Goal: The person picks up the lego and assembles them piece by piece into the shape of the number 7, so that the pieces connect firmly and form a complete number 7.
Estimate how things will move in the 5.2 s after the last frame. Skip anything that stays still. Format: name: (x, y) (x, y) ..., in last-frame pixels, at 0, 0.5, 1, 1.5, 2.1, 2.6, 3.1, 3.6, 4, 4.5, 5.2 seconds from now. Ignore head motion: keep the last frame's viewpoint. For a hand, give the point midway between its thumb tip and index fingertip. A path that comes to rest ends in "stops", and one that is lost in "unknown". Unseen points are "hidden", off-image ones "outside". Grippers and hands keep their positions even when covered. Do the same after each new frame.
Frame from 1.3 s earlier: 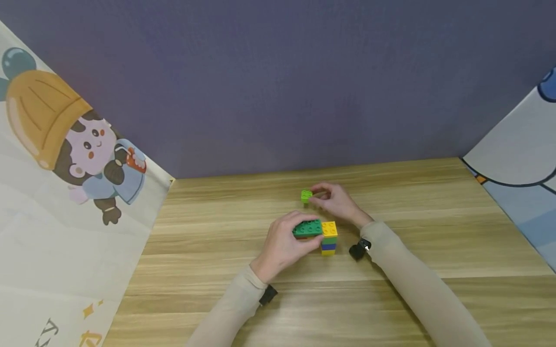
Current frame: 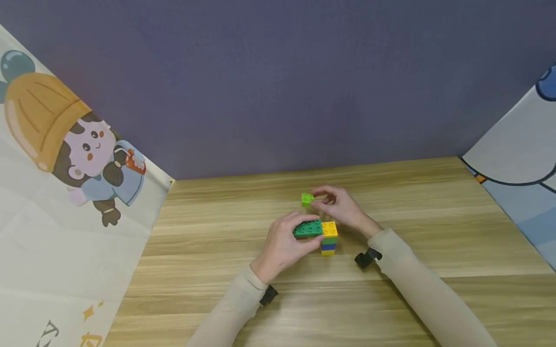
small lime green lego brick: (308, 199) (310, 199) (313, 201) (318, 203) (322, 206) (325, 207) (327, 209) (329, 213) (330, 218) (329, 223) (330, 225)
right hand: (313, 200) (316, 200) (320, 202) (325, 204) (331, 206) (334, 206) (336, 209) (339, 214) (338, 220) (339, 225) (338, 229)

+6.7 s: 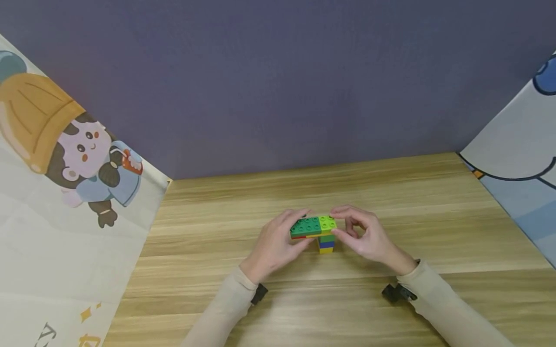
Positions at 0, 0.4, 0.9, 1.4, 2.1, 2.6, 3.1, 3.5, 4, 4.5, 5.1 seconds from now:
small lime green lego brick: (328, 224) (328, 224) (328, 224) (328, 223) (328, 224) (328, 223) (324, 218) (320, 214) (320, 210) (318, 205) (316, 201)
multicolored 7-shaped lego assembly: (321, 233) (322, 233) (322, 233) (322, 233) (322, 234) (322, 233) (321, 231) (319, 230) (319, 226) (318, 221) (316, 214)
left hand: (315, 226) (309, 233) (309, 233) (309, 233) (309, 234) (309, 234) (306, 229) (304, 224) (302, 216) (301, 212) (300, 207)
right hand: (336, 228) (336, 228) (335, 228) (337, 228) (335, 235) (335, 236) (335, 235) (334, 233) (331, 234) (329, 229) (326, 221)

